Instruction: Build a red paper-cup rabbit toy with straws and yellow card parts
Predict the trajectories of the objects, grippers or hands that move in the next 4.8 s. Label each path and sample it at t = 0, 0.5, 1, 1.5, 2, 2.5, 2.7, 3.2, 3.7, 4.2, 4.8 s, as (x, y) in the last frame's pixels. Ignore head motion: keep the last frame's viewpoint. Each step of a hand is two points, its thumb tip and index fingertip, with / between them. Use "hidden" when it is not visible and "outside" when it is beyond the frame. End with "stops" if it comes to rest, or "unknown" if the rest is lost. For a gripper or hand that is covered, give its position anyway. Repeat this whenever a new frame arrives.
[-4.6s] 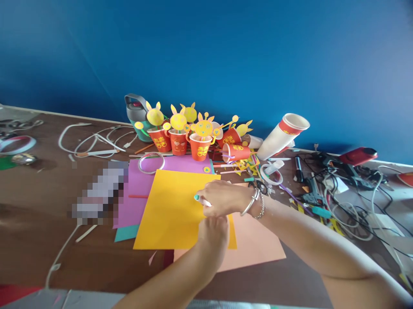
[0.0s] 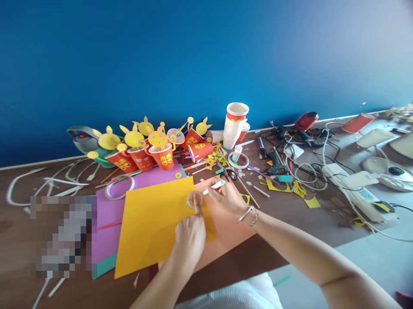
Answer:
white marker with teal end: (214, 187) (222, 176) (214, 184) (206, 191) (207, 191) (215, 191) (217, 199) (216, 202) (215, 202) (218, 215) (218, 215)
small clear tape roll: (194, 200) (194, 201) (194, 195) (198, 217) (201, 212) stops
left hand: (189, 223)/(197, 197) (195, 214)/(195, 196) (192, 199)/(193, 190) (197, 225)/(194, 205) (199, 221)/(198, 200) (203, 220)/(197, 200) (203, 219)/(200, 205) (205, 218)/(203, 201) stops
right hand: (210, 189)/(211, 192) (215, 176)/(210, 177) (209, 187)/(201, 183) (210, 200)/(194, 191) (212, 201)/(193, 189) (212, 191)/(205, 189) (212, 200)/(213, 203) (213, 203)/(212, 206) (212, 204)/(212, 208) (211, 210)/(213, 216) (209, 209)/(212, 216)

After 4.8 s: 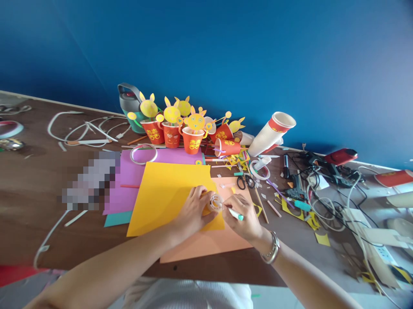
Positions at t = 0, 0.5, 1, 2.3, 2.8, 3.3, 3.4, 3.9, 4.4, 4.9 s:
white marker with teal end: (234, 214) (234, 211) (231, 195) (212, 205) (233, 213) (229, 218) (228, 219) (213, 205) (237, 181) (241, 194)
left hand: (215, 210)/(217, 197) (215, 210)/(217, 197) (214, 211)/(218, 198) (210, 210)/(211, 203) (215, 211)/(216, 196) (214, 211)/(216, 196) (214, 211)/(216, 196) (210, 210)/(213, 200) (214, 210)/(215, 195) (214, 212)/(215, 195)
right hand: (225, 205)/(227, 213) (224, 204)/(226, 210) (225, 195)/(227, 201) (212, 205)/(214, 203) (228, 210)/(225, 212) (223, 212)/(222, 215) (223, 212)/(223, 215) (212, 205)/(213, 201) (231, 177)/(229, 183) (236, 192)/(232, 188)

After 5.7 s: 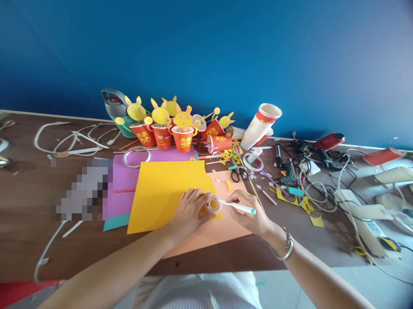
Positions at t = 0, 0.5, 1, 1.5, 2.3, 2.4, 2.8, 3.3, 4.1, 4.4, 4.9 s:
white marker with teal end: (238, 207) (234, 214) (227, 221) (221, 223) (216, 189) (218, 189) (226, 197) (212, 217) (235, 170) (243, 166) (235, 174)
small clear tape roll: (214, 204) (215, 204) (213, 203) (211, 202) (215, 203) (215, 203) (214, 204) (214, 204) (213, 204) (196, 181) (196, 180)
left hand: (213, 212)/(213, 197) (214, 212)/(213, 197) (212, 213)/(214, 198) (209, 212)/(213, 197) (212, 212)/(212, 200) (212, 211)/(213, 199) (211, 212)/(212, 197) (204, 209)/(211, 201) (212, 210)/(212, 196) (199, 185)/(194, 178) (198, 188)/(192, 174)
right hand: (229, 206)/(229, 208) (228, 211)/(226, 212) (222, 214)/(220, 217) (216, 214)/(213, 211) (213, 192)/(219, 197) (214, 191)/(220, 197) (220, 197)/(223, 202) (208, 212)/(207, 203) (241, 164)/(234, 168) (240, 161)/(235, 161) (234, 167)/(233, 174)

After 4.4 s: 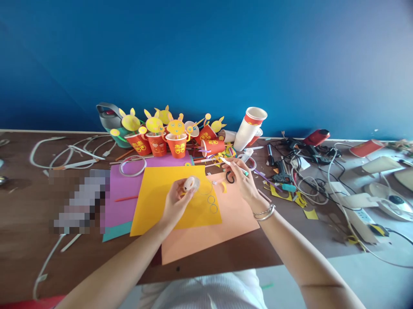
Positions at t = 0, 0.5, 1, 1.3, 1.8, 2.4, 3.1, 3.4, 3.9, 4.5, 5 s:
white marker with teal end: (234, 167) (228, 176) (214, 191) (214, 185) (224, 184) (225, 194) (224, 192) (225, 192) (225, 194) stops
small clear tape roll: (192, 185) (192, 185) (190, 184) (191, 184) (188, 180) (187, 181) (193, 173) stops
yellow card sheet: (176, 198) (176, 198) (175, 198) (176, 191) (174, 188) stops
left hand: (194, 189)/(190, 182) (194, 192)/(188, 179) (191, 190)/(185, 178) (193, 190)/(189, 180) (190, 186)/(186, 179) (190, 185)/(186, 178) (196, 178)/(191, 172) stops
right hand: (232, 163)/(227, 163) (227, 169)/(226, 176) (208, 198)/(203, 187) (209, 193)/(203, 183) (211, 183)/(214, 188) (211, 192)/(220, 196) (211, 190)/(219, 195) (211, 189)/(218, 195) (213, 191)/(222, 196) stops

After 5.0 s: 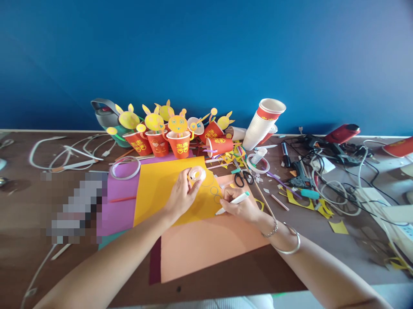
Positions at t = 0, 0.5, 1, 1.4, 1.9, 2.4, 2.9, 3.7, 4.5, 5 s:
right hand: (219, 201)/(231, 205) (215, 205)/(226, 207) (214, 207)/(226, 208) (214, 207)/(224, 208) (213, 204)/(223, 207) (212, 203)/(222, 205) (213, 198)/(223, 202) (216, 199)/(226, 202) (221, 200)/(229, 203) (221, 204)/(229, 205)

